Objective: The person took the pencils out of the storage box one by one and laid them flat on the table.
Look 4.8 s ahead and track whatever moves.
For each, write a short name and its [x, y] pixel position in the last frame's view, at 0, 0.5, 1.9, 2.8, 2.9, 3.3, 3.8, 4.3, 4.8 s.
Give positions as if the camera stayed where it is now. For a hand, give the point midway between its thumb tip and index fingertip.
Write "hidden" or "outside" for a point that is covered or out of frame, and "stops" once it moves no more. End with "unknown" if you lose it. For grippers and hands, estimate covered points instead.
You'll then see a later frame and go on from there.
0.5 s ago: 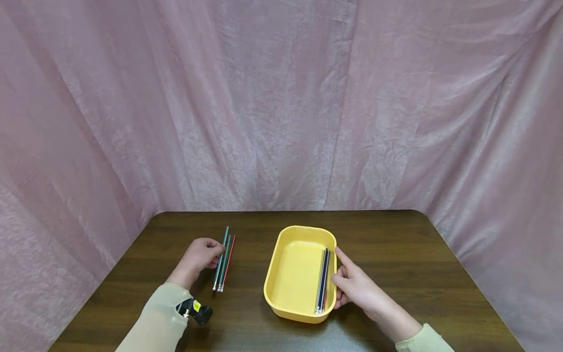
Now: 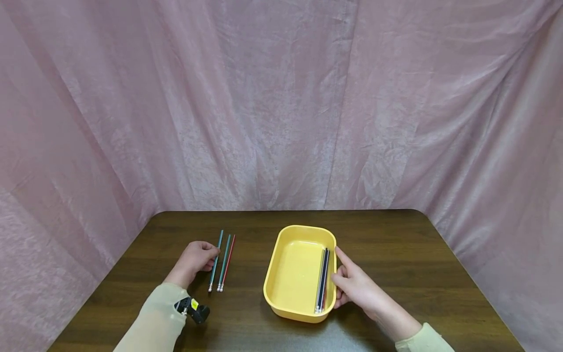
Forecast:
left hand: [217, 252] [216, 252] [218, 256] [221, 253] [221, 253] [220, 251] [226, 241] [244, 234] [265, 235]

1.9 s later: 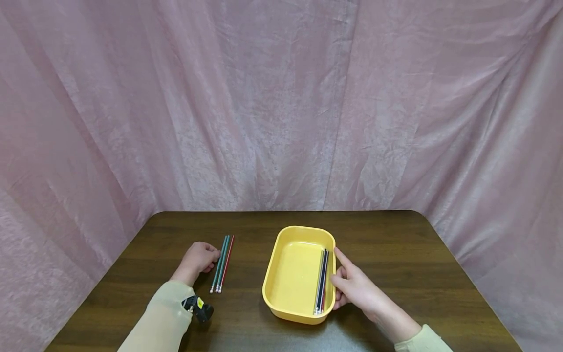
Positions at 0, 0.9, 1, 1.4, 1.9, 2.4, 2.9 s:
left hand: [217, 256] [220, 254] [220, 254] [219, 252] [225, 242] [243, 234] [264, 235]

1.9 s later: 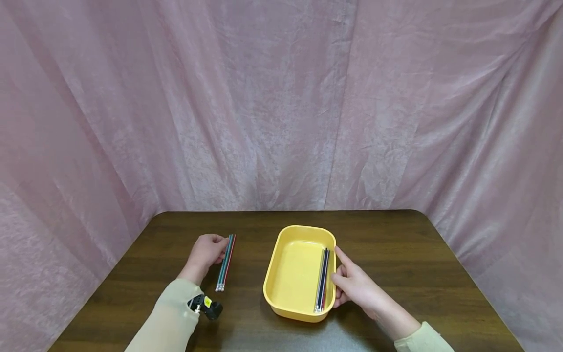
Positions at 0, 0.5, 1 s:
left hand: [226, 241] [244, 234] [265, 235]

